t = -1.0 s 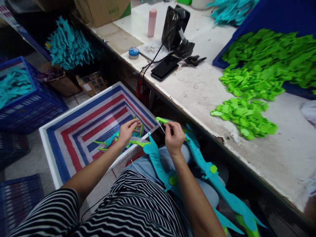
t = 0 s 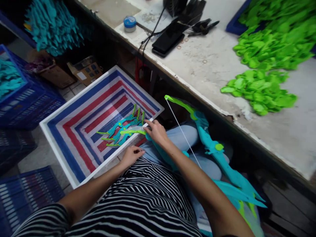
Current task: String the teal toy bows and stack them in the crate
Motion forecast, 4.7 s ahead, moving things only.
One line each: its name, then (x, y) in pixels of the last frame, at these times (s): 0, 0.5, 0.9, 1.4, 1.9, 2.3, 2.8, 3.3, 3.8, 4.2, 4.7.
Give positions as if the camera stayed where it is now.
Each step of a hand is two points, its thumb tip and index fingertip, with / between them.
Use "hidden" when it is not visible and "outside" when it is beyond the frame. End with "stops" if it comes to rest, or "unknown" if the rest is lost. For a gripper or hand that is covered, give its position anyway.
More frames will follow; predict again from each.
teal and green toy bow: (218, 149) (218, 149) (218, 149) (218, 149) (255, 179) (221, 154) (212, 143) stops
teal and green toy bow: (182, 158) (172, 153) (167, 151) (158, 158) (160, 150) (170, 172) (171, 176) (185, 172) (173, 168) (192, 183) (191, 187)
white bowstring: hidden (149, 171) (144, 176) (166, 180) (184, 182) outside (176, 203) (154, 159) (156, 168) (158, 177) (164, 169)
left hand: (144, 151)/(143, 152) (144, 146)/(142, 144) (143, 153)/(135, 152) (143, 144)/(142, 141) (143, 135)/(142, 135) (161, 147)/(157, 145) (158, 152)/(158, 147) (153, 154)/(155, 152) (146, 146)/(145, 149) (152, 157)/(158, 153) (158, 122)/(155, 125)
right hand: (143, 127)/(143, 121) (138, 130)/(139, 121) (120, 131)/(117, 121) (167, 137)/(166, 130) (260, 202)/(258, 185) (235, 173)/(229, 160) (155, 154)/(157, 137) (160, 154)/(159, 144) (145, 132)/(141, 122) (150, 136)/(146, 122) (162, 140)/(156, 131)

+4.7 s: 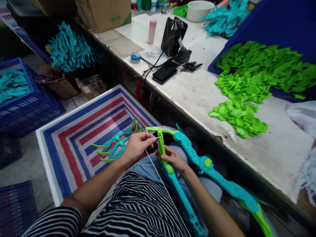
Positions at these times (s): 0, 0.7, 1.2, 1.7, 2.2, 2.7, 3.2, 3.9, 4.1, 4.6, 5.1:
teal and green toy bow: (189, 211) (189, 210) (188, 211) (183, 195) (185, 189) (170, 145) (171, 153) (186, 192) (193, 199) (195, 208) (191, 217)
white bowstring: (163, 184) (165, 183) (167, 183) (169, 178) (185, 123) (161, 137) (168, 148) (183, 180) (188, 191) (180, 203) (157, 190)
left hand: (159, 138)/(156, 140) (157, 135)/(156, 137) (163, 136)/(159, 131) (166, 133)/(162, 131) (168, 135)/(172, 136) (169, 127)/(164, 128) (175, 126)/(168, 129) (171, 131)/(170, 130) (174, 133)/(171, 132) (170, 134)/(168, 137) (168, 192)/(178, 195)
right hand: (161, 156)/(155, 146) (160, 155)/(155, 144) (158, 155)/(154, 143) (165, 132)/(165, 134) (210, 113)/(208, 117) (164, 135)/(162, 133) (172, 129)/(169, 127) (172, 130)/(166, 129) (174, 130)/(168, 130) (174, 135)/(169, 136) (202, 169)/(202, 158)

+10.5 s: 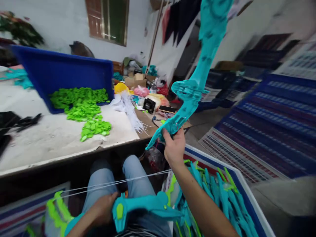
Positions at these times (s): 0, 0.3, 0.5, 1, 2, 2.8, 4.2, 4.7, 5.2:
teal and green toy bow: hidden (124, 207) (116, 210) (97, 215) stops
teal and green toy bow: hidden (120, 216) (114, 222) (103, 221) stops
teal plastic bow half-shell: (192, 91) (144, 95) (119, 97) outside hidden hidden outside hidden hidden
right hand: (162, 132)/(168, 131) (127, 135)/(132, 133) (104, 141)/(112, 139) outside/(14, 177) outside outside outside outside outside

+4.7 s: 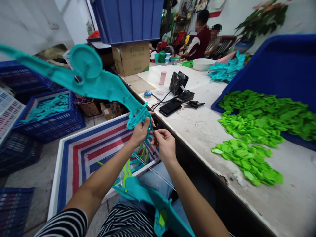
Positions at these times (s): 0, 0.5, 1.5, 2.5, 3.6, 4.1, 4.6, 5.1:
teal plastic bow half-shell: (138, 115) (135, 118) (140, 121) (168, 116) (165, 120) (162, 120) (162, 119) (154, 125)
small metal contact with wire: (154, 132) (155, 131) (155, 131) (190, 138) (223, 149) (213, 152) (199, 147) (184, 142)
left hand: (150, 116)/(155, 117) (146, 116)/(153, 118) (151, 118)/(157, 120) (192, 134)/(186, 133) (193, 137)/(187, 136) (194, 134)/(185, 133) (193, 133)/(186, 131) (184, 128)/(179, 127)
right hand: (154, 129)/(156, 133) (157, 128)/(159, 131) (154, 132)/(155, 134) (192, 141)/(189, 142) (224, 151)/(224, 150) (213, 155)/(213, 155) (199, 149)/(199, 149) (182, 144)/(183, 145)

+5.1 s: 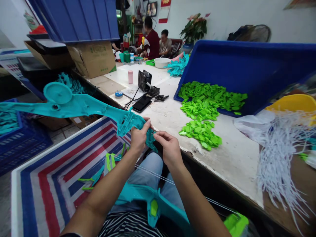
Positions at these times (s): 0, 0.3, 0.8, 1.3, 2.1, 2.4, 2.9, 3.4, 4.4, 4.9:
teal plastic bow half-shell: (126, 122) (125, 127) (123, 131) (122, 132) (121, 131) (121, 127) (131, 122) (144, 118) (123, 100) (145, 128)
small metal contact with wire: (154, 132) (152, 133) (151, 134) hidden hidden hidden (154, 130) (165, 134) (175, 130) (146, 144)
left hand: (152, 119)/(149, 120) (149, 120)/(147, 121) (149, 121)/(146, 120) (148, 122)/(146, 120) (146, 122)/(144, 121) (145, 123)/(143, 121) (155, 127)/(152, 125) (150, 124)/(158, 132) (130, 104)/(136, 108) (149, 133)/(145, 144)
right hand: (153, 134)/(154, 135) (151, 133)/(153, 135) (151, 134)/(153, 139) (149, 134)/(152, 138) (145, 133)/(148, 137) (145, 135)/(146, 138) (153, 132)/(153, 132) (166, 135)/(167, 136) (177, 130)/(178, 131) (147, 145)/(146, 148)

